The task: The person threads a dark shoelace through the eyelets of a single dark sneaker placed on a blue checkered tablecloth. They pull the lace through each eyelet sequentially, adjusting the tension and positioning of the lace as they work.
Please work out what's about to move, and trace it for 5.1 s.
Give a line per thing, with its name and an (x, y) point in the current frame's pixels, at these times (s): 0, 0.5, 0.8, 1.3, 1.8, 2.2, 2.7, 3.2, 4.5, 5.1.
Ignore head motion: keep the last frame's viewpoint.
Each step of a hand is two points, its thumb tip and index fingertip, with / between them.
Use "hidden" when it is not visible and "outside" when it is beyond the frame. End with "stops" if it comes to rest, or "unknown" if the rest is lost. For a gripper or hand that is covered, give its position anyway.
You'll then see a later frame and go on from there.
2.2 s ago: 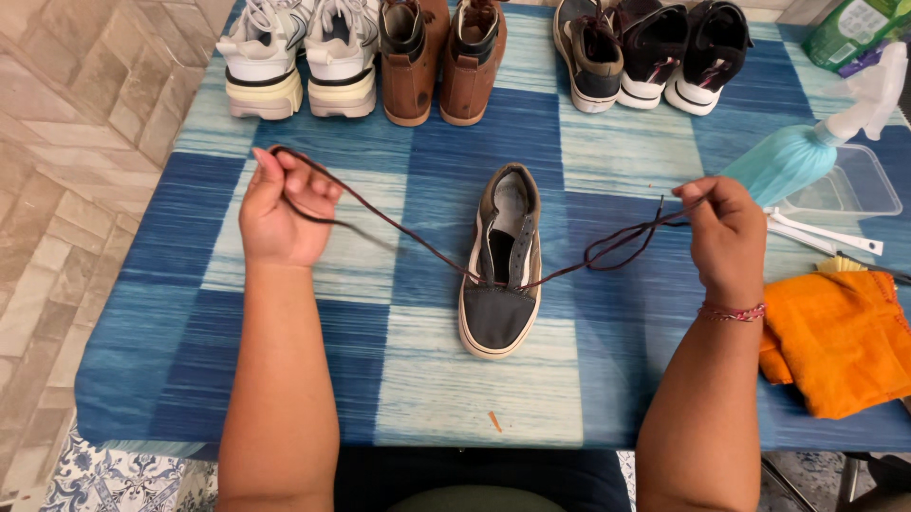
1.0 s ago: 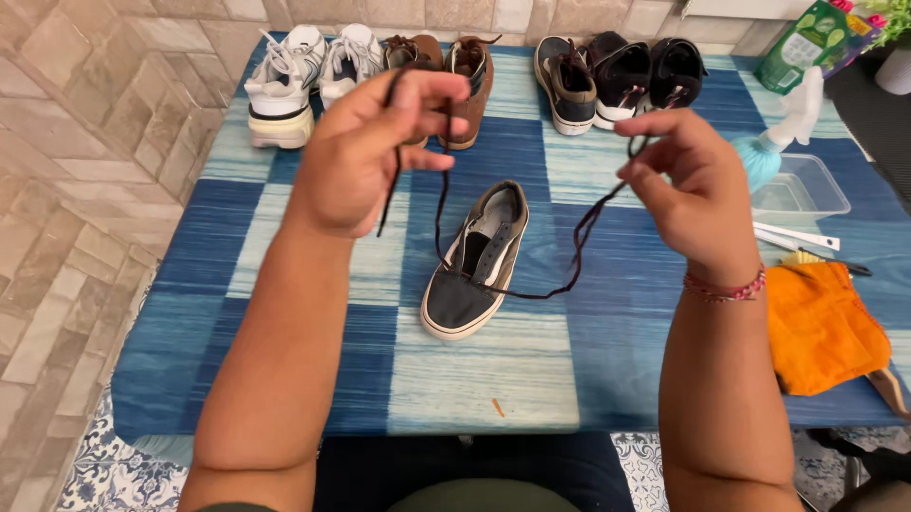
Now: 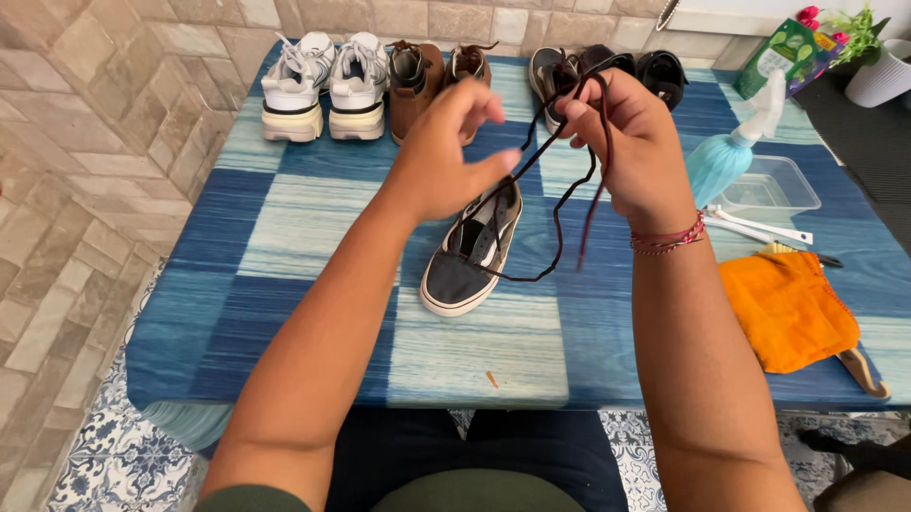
dark sneaker with white stripe: (471, 249) (473, 245) (467, 249) (456, 254) (456, 254) (456, 254) (456, 254) (456, 254) (456, 277) (509, 282)
dark shoelace: (505, 276) (504, 278) (518, 271) (509, 249) (511, 244) (498, 273) (484, 286) (467, 289) (373, 211) (378, 249)
left hand: (514, 155)/(498, 125) (457, 266)/(459, 258) (468, 260)/(460, 264) (427, 236)/(434, 248) (427, 229)/(430, 235) (406, 194)/(414, 198) (359, 152)/(368, 152) (415, 170)/(413, 184) (266, 93)/(274, 92) (256, 161)/(279, 160)
right hand: (566, 104)/(574, 114) (641, 58)/(603, 82) (560, 163)/(555, 181) (609, 161)/(575, 189) (604, 181)/(594, 192) (556, 182)/(581, 181) (539, 230)/(542, 227) (498, 257)/(506, 254) (429, 260)/(441, 245) (474, 274)/(484, 259)

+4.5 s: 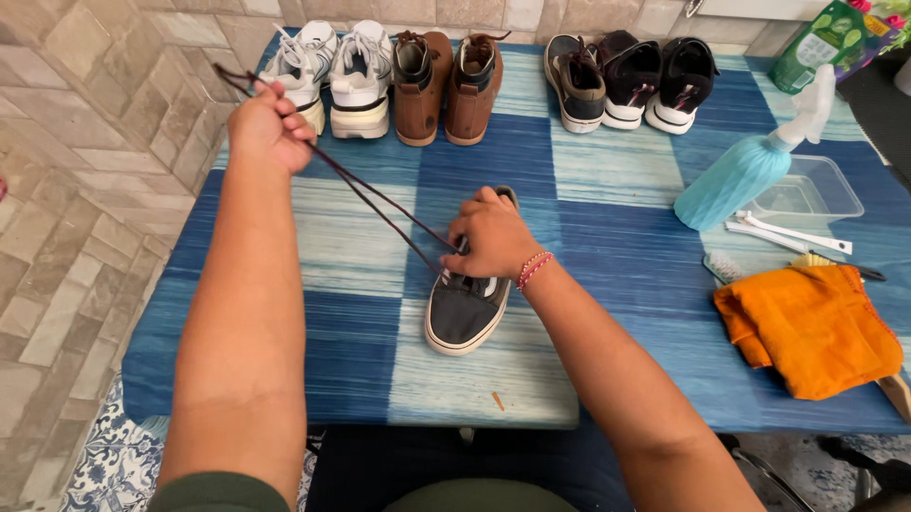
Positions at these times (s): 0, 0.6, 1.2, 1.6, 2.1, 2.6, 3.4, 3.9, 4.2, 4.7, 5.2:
dark sneaker with white stripe: (471, 284) (527, 289) (528, 278) stops
dark shoelace: (384, 210) (389, 250) (438, 271) (441, 273) (456, 239) (483, 246) (535, 213) (547, 228) (562, 255) (573, 274) (569, 285)
left hand: (272, 86)/(280, 85) (263, 159)/(286, 156) (488, 195)/(485, 218) (481, 219)/(470, 225) (450, 202)/(443, 193) (466, 208)/(473, 214) (535, 255)/(539, 256) (493, 233)/(500, 234) (501, 261)/(505, 272) (532, 290)/(531, 285) (530, 291)/(536, 283)
right hand: (443, 266)/(456, 250) (490, 281)/(501, 265) (491, 200)/(496, 209) (564, 147)/(547, 153) (559, 177)/(555, 170) (531, 229)/(550, 214) (545, 240)/(548, 187) (672, 172)/(651, 191) (656, 183)/(621, 199) (560, 292)/(562, 283) (556, 299)/(557, 287)

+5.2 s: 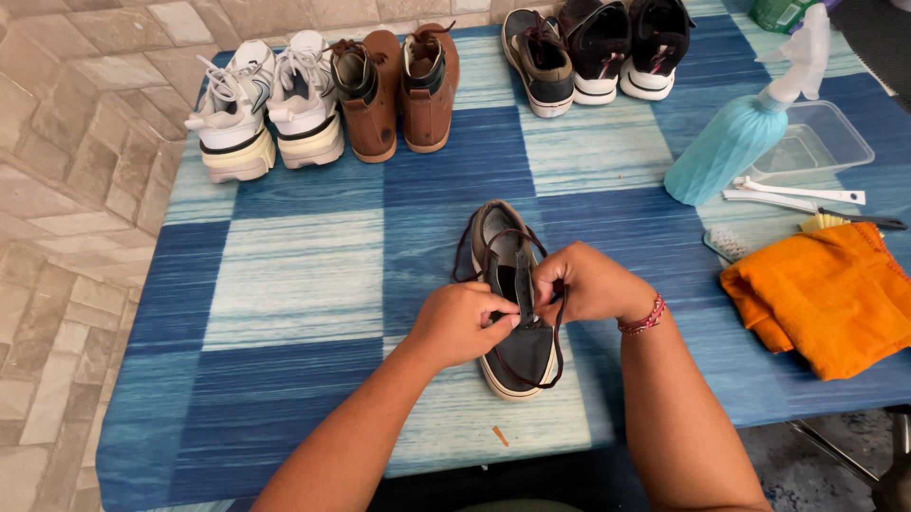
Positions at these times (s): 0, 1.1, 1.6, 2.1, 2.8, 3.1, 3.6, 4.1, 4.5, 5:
dark shoelace: (555, 306) (551, 301) (548, 302) (539, 302) (467, 293) (491, 302) (458, 271) (485, 296) (483, 292) (476, 295)
left hand: (512, 323)/(517, 312) (509, 314)/(503, 311) (495, 304)/(483, 309) (507, 313)/(491, 310) (410, 244)/(406, 243) (482, 296)/(465, 295) (374, 232)/(388, 259) (480, 302)/(465, 294) (474, 292)/(453, 296) (460, 266)/(455, 270)
right hand: (544, 324)/(542, 311) (538, 321)/(528, 304) (553, 306)/(512, 285) (538, 305)/(512, 299) (520, 293)/(527, 281) stops

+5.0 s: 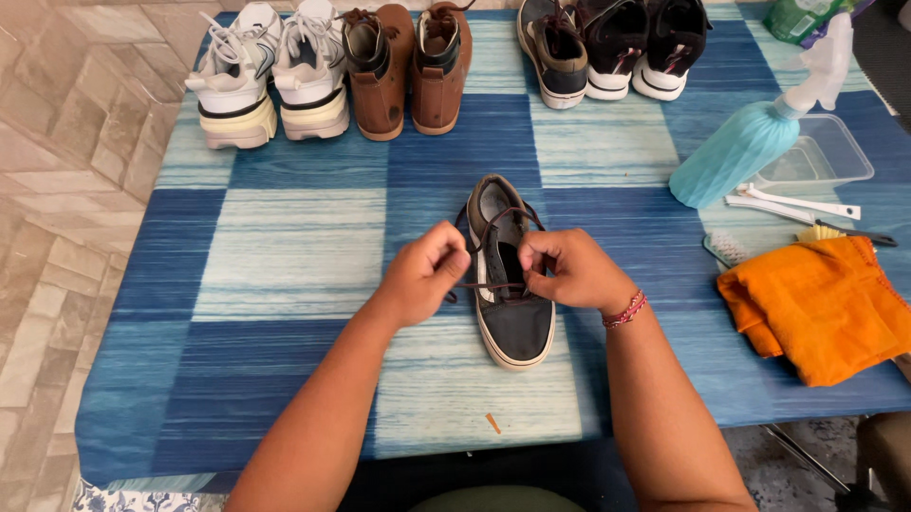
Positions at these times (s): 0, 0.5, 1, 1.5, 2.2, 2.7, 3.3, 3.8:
dark shoelace: (481, 282) (487, 278) (478, 265) (463, 252) (474, 241) (466, 239) (452, 224) (446, 236)
left hand: (467, 251)/(462, 255) (483, 275)/(464, 275) (462, 264)/(444, 257) (429, 231)/(412, 226) (442, 264)/(440, 254) (427, 236)/(428, 235) (468, 267)/(496, 255) (487, 280)/(515, 273)
right hand: (527, 280)/(526, 272) (529, 284)/(528, 275) (532, 279)/(528, 273) (530, 224)/(544, 194) (535, 226)/(534, 227) (545, 217)/(544, 219) (492, 215)/(481, 224) (478, 249)/(477, 240)

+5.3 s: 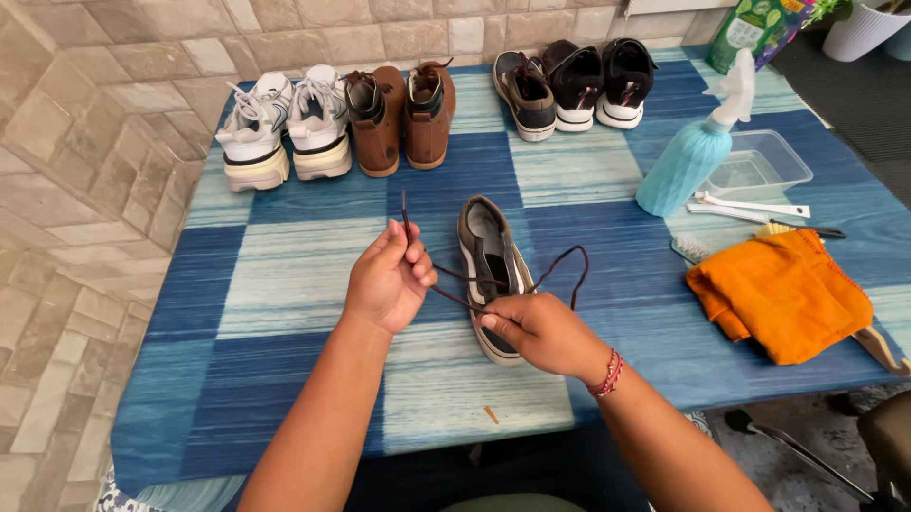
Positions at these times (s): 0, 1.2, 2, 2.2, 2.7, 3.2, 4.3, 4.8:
dark shoelace: (470, 302) (456, 277) (445, 270) (445, 271) (445, 270) (461, 268) (458, 266) (516, 292)
left hand: (396, 221)/(415, 231) (481, 301)/(477, 303) (495, 302)/(487, 300) (488, 302)/(489, 293) (498, 293)/(499, 288) (496, 304)/(479, 300) (497, 296)/(491, 280) (494, 291)/(490, 287)
right hand: (487, 316)/(495, 334) (509, 296)/(504, 291) (499, 299)/(497, 289) (499, 299)/(498, 290) (506, 298)/(510, 295) (499, 301)/(498, 292) (509, 278)/(507, 280) (516, 253)/(512, 251)

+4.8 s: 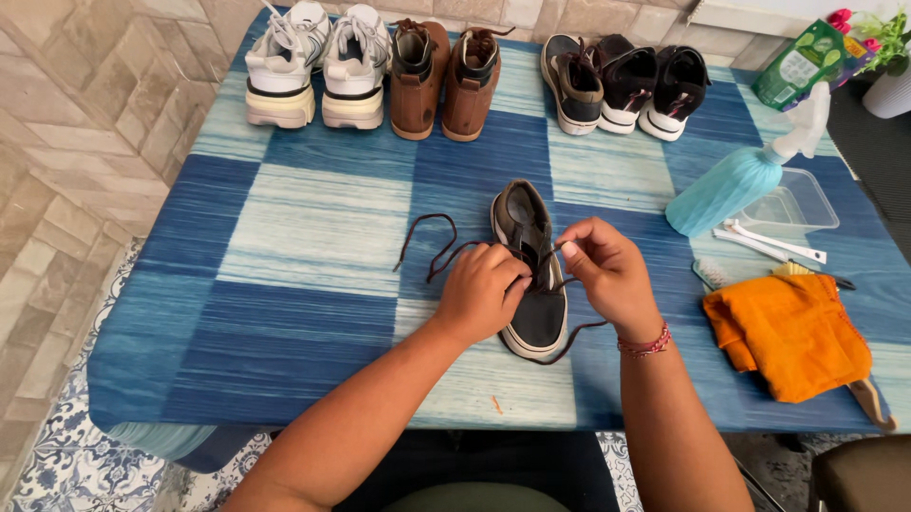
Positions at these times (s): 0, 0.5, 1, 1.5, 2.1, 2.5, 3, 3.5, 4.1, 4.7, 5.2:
dark shoelace: (555, 284) (546, 289) (532, 285) (541, 284) (543, 293) (555, 266) (532, 280) (547, 264) (553, 275) (535, 285) (540, 273)
left hand: (528, 280)/(524, 275) (514, 278)/(519, 280) (541, 285)/(534, 273) (534, 285)/(530, 279) (532, 292)/(531, 278) (531, 288)/(529, 280) (533, 286)/(530, 279) (530, 289)/(528, 281) (526, 273)/(525, 281) (512, 296)/(527, 282) (521, 309)/(526, 283)
right hand: (563, 245)/(559, 242) (555, 377)/(565, 372) (558, 271)/(560, 274) (552, 281)/(553, 268) (573, 247)/(577, 249) (706, 184)/(707, 193) (541, 274)/(545, 269) (585, 224)/(590, 233) (664, 202)/(664, 209) (545, 280)/(553, 277) (567, 262)/(576, 262)

